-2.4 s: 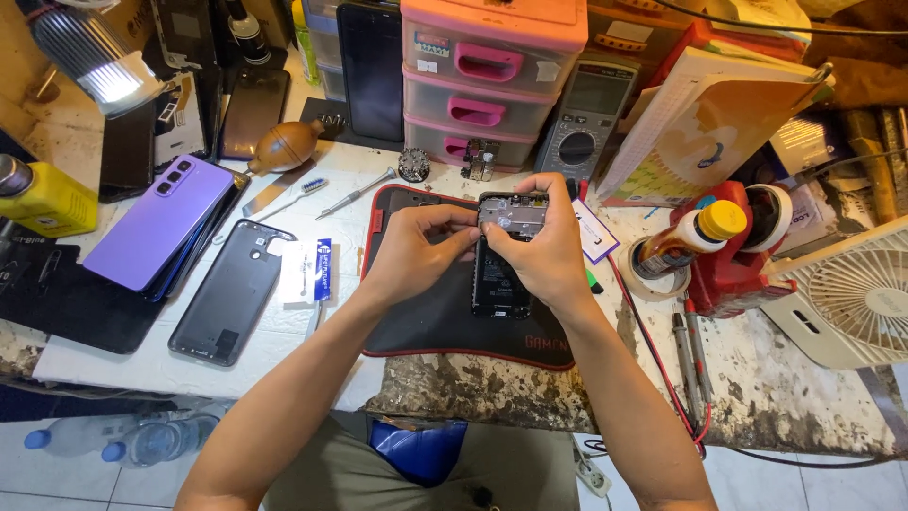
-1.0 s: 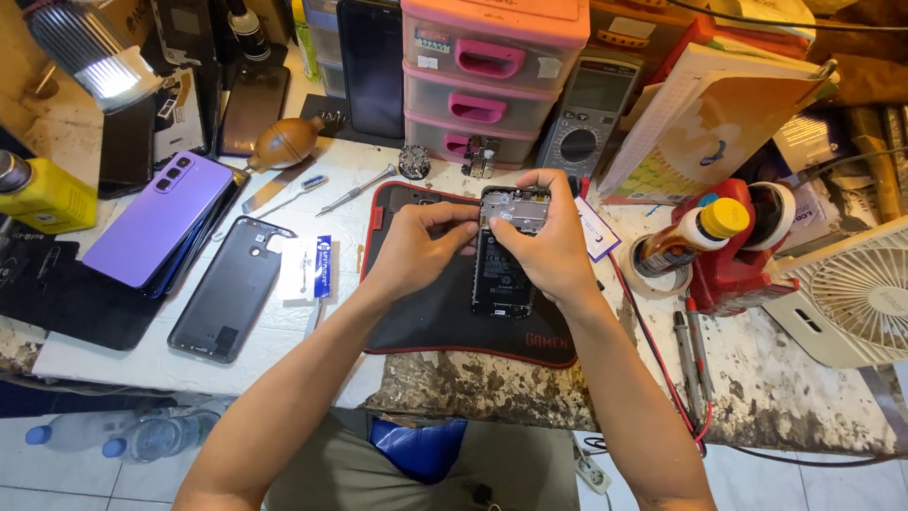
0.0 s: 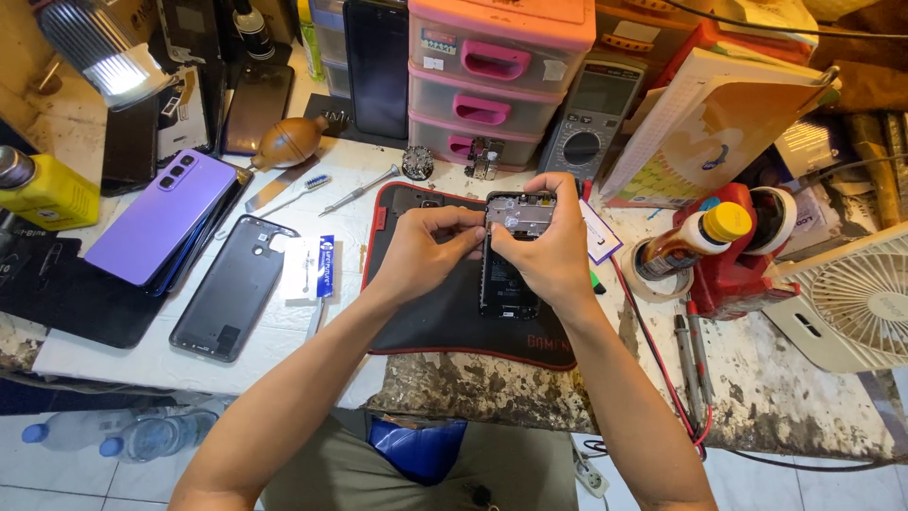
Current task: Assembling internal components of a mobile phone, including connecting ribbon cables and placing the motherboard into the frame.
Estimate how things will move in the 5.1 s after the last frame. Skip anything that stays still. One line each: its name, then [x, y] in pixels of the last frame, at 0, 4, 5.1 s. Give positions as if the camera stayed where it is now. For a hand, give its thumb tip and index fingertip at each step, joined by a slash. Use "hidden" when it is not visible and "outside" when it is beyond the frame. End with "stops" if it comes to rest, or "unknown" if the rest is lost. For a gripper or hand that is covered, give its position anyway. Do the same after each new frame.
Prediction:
right hand: [493, 230]/[528, 192] [447, 192]/[470, 153] [487, 224]/[526, 191]

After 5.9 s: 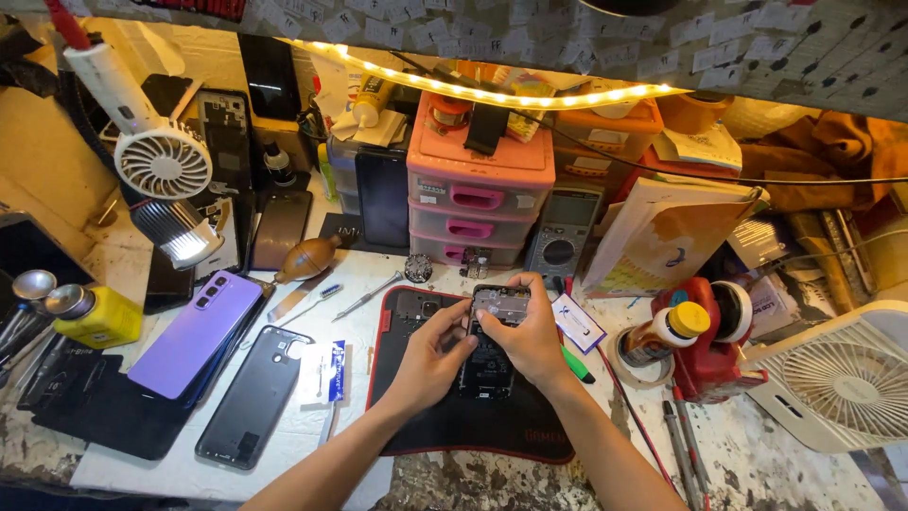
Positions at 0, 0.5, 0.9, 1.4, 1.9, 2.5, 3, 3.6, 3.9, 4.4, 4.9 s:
opened phone frame with battery: [492, 342] [498, 334] [493, 337] [481, 341] [470, 333] [457, 395] [467, 400] [472, 397] [471, 398] [473, 410] [473, 410]
phone motherboard: [475, 263] [475, 263] [475, 263] [475, 263] [475, 263] [475, 263] [475, 263] [474, 263] [469, 263] [431, 316] [430, 348]
left hand: [472, 339]/[469, 301] [479, 315]/[482, 270] [469, 321]/[475, 283] [467, 317]/[473, 280] [455, 294]/[464, 288] [368, 295]/[371, 298] [460, 282]/[450, 268] [480, 280]/[458, 257] [477, 280]/[456, 254] [434, 337]/[415, 297] [448, 392]/[444, 317]
right hand: [477, 315]/[507, 288] [481, 299]/[516, 273] [483, 304]/[517, 278] [476, 334]/[503, 268] [473, 326]/[508, 266] [465, 431]/[457, 355] [472, 434]/[468, 354] [473, 432]/[467, 353] [472, 433]/[469, 356] [481, 339]/[469, 335] [461, 353]/[459, 351]

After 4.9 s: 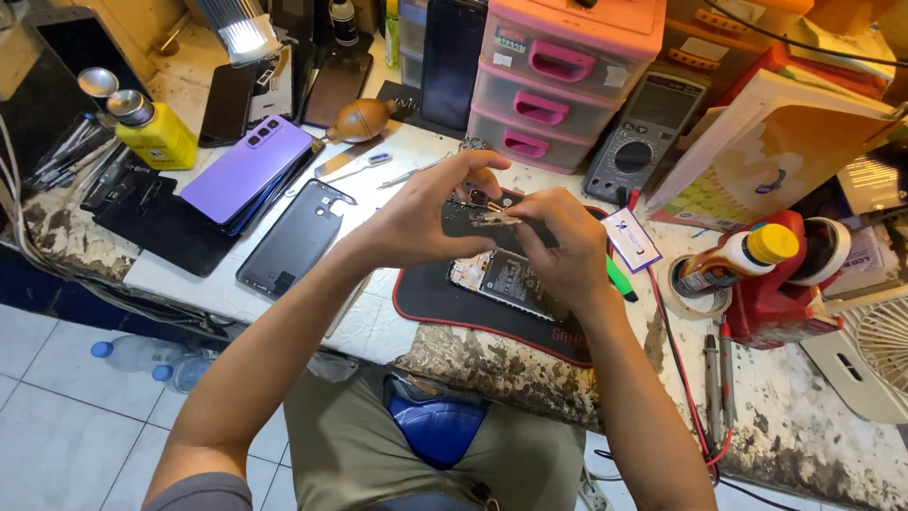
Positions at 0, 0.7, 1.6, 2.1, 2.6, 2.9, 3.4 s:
opened phone frame with battery: [511, 282] [511, 282] [515, 278] [513, 274] [513, 275] [511, 273] [506, 261]
phone motherboard: [480, 207] [452, 231] [471, 256] [473, 253] stops
left hand: [494, 244]/[505, 161] [449, 262]/[472, 214] [462, 284]/[486, 238] [465, 281]/[488, 232] [465, 281]/[490, 229] [465, 285]/[491, 228] [465, 285]/[501, 215]
right hand: [512, 216]/[511, 212] [516, 225]/[513, 212] [518, 257]/[516, 240] [508, 296]/[516, 247] [499, 274]/[503, 241] [501, 303]/[507, 242] [504, 299]/[512, 231]

